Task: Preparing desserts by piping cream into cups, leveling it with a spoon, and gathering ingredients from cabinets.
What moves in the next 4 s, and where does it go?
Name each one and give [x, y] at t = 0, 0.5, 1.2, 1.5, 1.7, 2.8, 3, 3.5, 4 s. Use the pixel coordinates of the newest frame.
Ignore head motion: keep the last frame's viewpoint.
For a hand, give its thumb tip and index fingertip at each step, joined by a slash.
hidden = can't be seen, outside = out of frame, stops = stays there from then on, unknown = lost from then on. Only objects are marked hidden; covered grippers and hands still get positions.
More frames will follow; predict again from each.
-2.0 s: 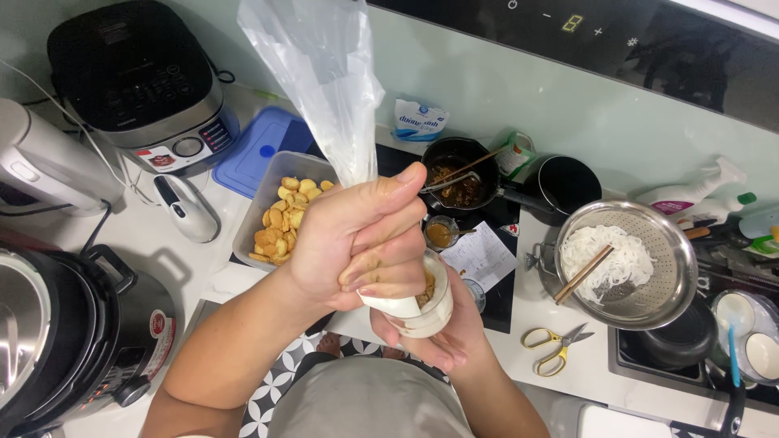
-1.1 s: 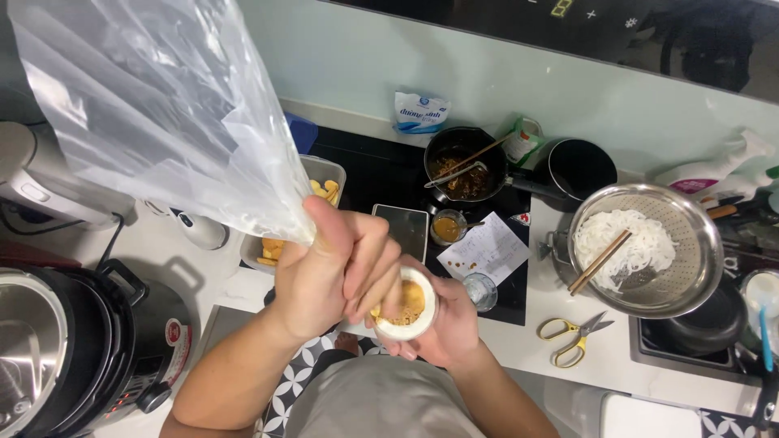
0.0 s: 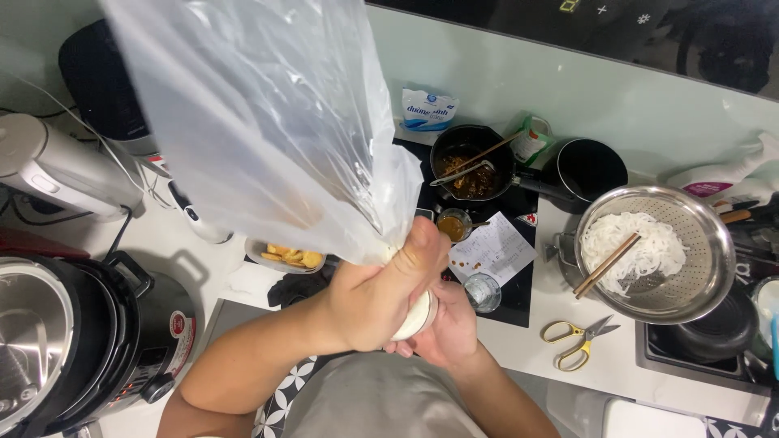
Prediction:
clear plastic piping bag: [310, 152] [334, 158] [357, 175] [388, 194] [418, 161] [411, 170] [371, 161] [275, 197] [241, 197]
small dessert cup: [417, 314] [419, 313] [399, 243] [399, 240] [399, 240] [399, 240] [399, 240] [396, 237] [401, 247]
left hand: [421, 229]/[412, 285] [427, 245]/[421, 289] [365, 214]/[379, 220] [379, 230]/[384, 250] [407, 201]/[406, 214] [408, 215]/[414, 216] [391, 215]/[387, 220] [372, 230]/[366, 226] [383, 246]/[379, 232]
right hand: [437, 277]/[390, 296] [443, 278]/[387, 288] [391, 260]/[402, 225] [417, 225]/[414, 189] [418, 142]/[401, 162] [407, 100]/[401, 126] [416, 131]/[404, 102] [384, 255]/[398, 222] [376, 272]/[413, 217]

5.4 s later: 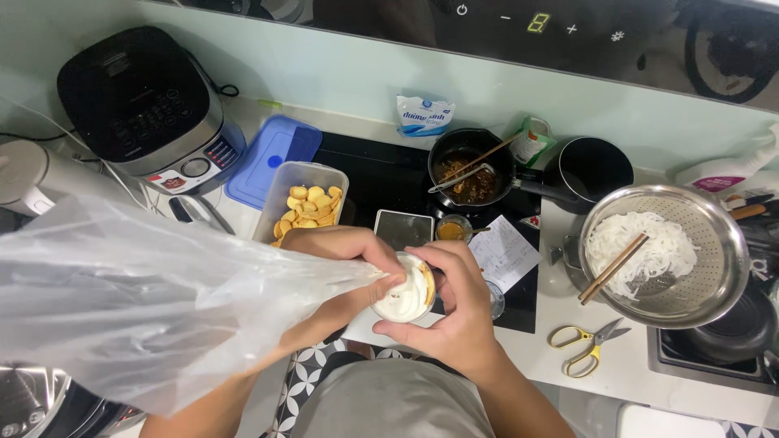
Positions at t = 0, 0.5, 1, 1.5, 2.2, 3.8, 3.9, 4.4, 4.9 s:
clear plastic piping bag: [189, 298] [178, 265] [171, 243] [195, 175] [164, 175] [433, 345] [493, 380] [627, 420] [652, 430]
small dessert cup: [404, 288] [411, 286] [412, 284] [424, 278] [438, 231] [372, 236] stops
white trash bin lid: [667, 423] [667, 423] [667, 423] [667, 423] [667, 423] [667, 423] [667, 423] outside outside
left hand: [393, 284]/[391, 282] [398, 292]/[373, 290] [384, 278]/[353, 267] [396, 277]/[358, 260] [338, 238]/[310, 235] [467, 365]/[466, 351] [526, 405]/[525, 389] outside outside
right hand: [379, 328]/[414, 251] [384, 328]/[421, 249] [395, 324]/[413, 249] [447, 296]/[414, 236] [470, 209]/[415, 199] unknown

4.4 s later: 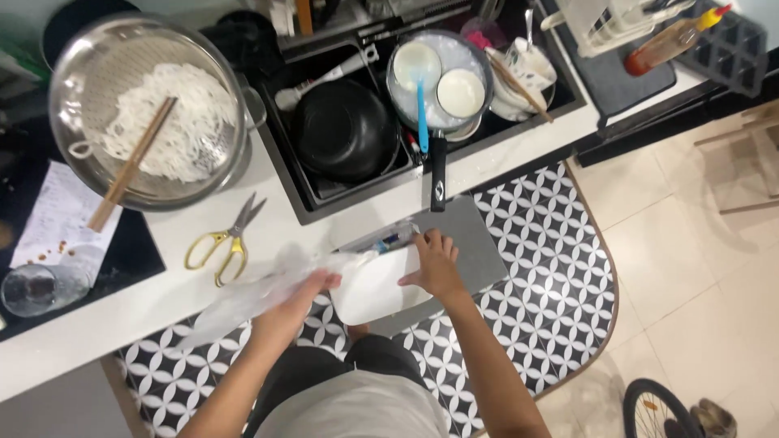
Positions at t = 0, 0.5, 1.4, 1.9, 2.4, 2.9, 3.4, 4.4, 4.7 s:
clear plastic piping bag: [268, 294] [400, 249] hidden hidden hidden hidden hidden hidden hidden
white trash bin lid: [380, 286] [398, 298] [379, 285] [342, 264] stops
wooden drawer of kitchen supplies: hidden hidden hidden hidden [107, 375] [99, 404] [109, 402] hidden hidden
grey cutlery drawer: hidden hidden hidden [169, 328] [169, 328] [169, 328] [169, 328] [107, 369] [103, 393]
left hand: [318, 281]/[329, 279] [385, 270]/[387, 274] [326, 304]/[326, 281] [79, 434]/[51, 412] [92, 420]/[64, 387] outside outside [111, 400]/[107, 388] outside
right hand: [400, 285]/[415, 239] [402, 283]/[405, 266] [371, 271]/[369, 258] [174, 392]/[151, 379] [167, 374]/[149, 361] [202, 425]/[187, 415] [199, 432]/[185, 422] [65, 416]/[39, 412] outside

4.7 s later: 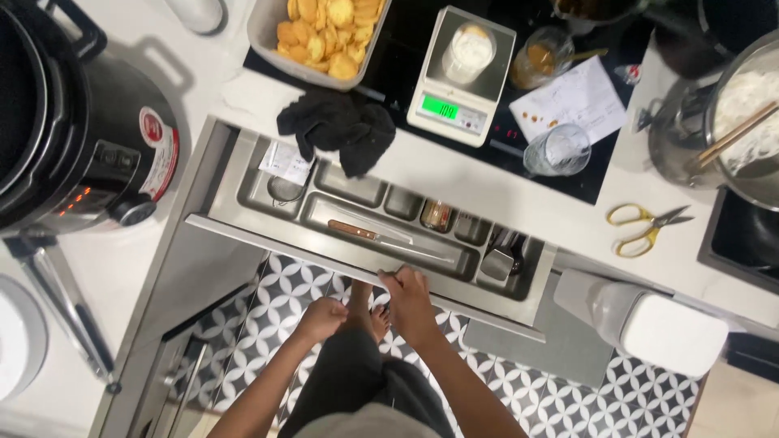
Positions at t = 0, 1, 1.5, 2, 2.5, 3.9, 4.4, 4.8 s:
small dessert cup: [467, 54] [467, 54] [467, 54] [467, 54] [467, 54] outside outside outside
grey cutlery drawer: [371, 231] [364, 261] [356, 230] stops
small gold spoon: hidden hidden hidden hidden hidden [771, 180] [760, 328] hidden
left hand: [346, 315]/[344, 319] [384, 253]/[387, 248] [377, 249]/[380, 236] [378, 243]/[377, 239] [389, 238]/[388, 235] unknown
right hand: [392, 293]/[379, 274] [369, 370]/[359, 360] [407, 272]/[406, 264] [393, 197]/[400, 189] [395, 221]/[399, 215] [564, 297]/[723, 112] [554, 328]/[710, 128] [666, 386]/[643, 128]

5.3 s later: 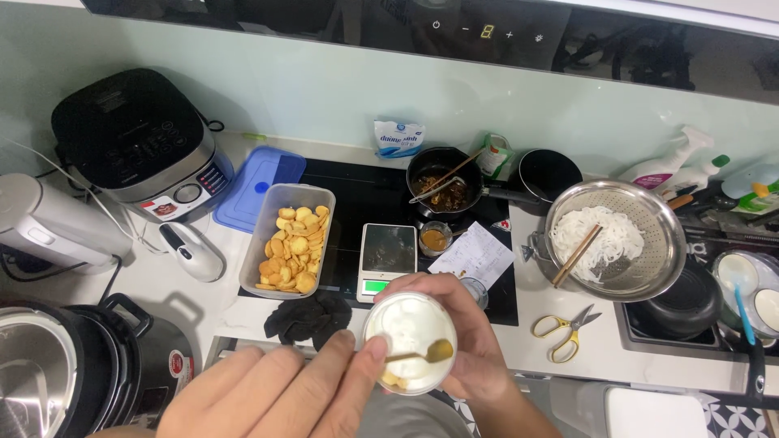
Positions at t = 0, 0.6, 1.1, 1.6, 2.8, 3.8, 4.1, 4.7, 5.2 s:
small dessert cup: [410, 343] [402, 347] [396, 339] [398, 343] [401, 369] [397, 364] [396, 351] [402, 348] [420, 317]
small gold spoon: [411, 355] [388, 328] [381, 321] [387, 367] [390, 347] [385, 336] [387, 345] [388, 322] [402, 310]
left hand: [332, 357]/[368, 327] [321, 353]/[348, 315] [309, 342]/[342, 315] [321, 357]/[355, 339] [332, 359]/[356, 325] [307, 369]/[346, 317] [310, 371]/[350, 322] [340, 354]/[361, 304] [357, 348]/[381, 311]
right hand: [447, 360]/[408, 287] [456, 336]/[407, 287] [425, 376]/[411, 283] [451, 347]/[389, 292] [459, 345]/[376, 320] [447, 378]/[366, 316] [444, 378]/[376, 302] [457, 307]/[373, 300] [412, 364]/[410, 282]

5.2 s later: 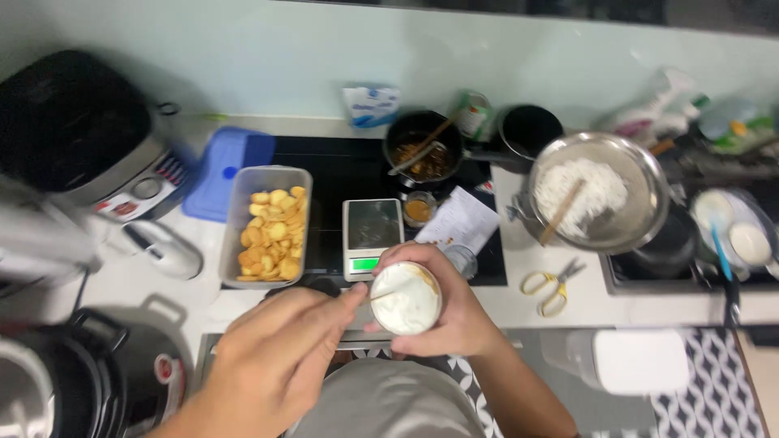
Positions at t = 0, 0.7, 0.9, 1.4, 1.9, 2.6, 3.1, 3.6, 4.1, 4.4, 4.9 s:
small dessert cup: [405, 299] [504, 307] [501, 310] [495, 307] [528, 258] [437, 292] [417, 297] [412, 323] [411, 328] [409, 328] [403, 325]
small gold spoon: [385, 294] [434, 297] [441, 303] [446, 304] [438, 250] [395, 295] [396, 331] [402, 316] [393, 314] [396, 336] [390, 329]
left hand: [342, 339]/[363, 299] [415, 311]/[423, 310] [425, 313]/[432, 314] [429, 313]/[435, 313] [406, 275]/[421, 259] [306, 351]/[340, 299] [336, 370]/[363, 330] [335, 359]/[364, 314] [337, 353]/[364, 320] [337, 363]/[363, 325] [314, 366]/[354, 322]
right hand: [401, 347]/[392, 262] [482, 315]/[524, 297] [480, 313]/[516, 299] [477, 312]/[511, 296] [525, 281]/[544, 236] [430, 339]/[464, 244] [424, 345]/[429, 246] [451, 356]/[398, 270] [461, 316]/[401, 269] [453, 289]/[376, 273] [451, 353]/[369, 274]

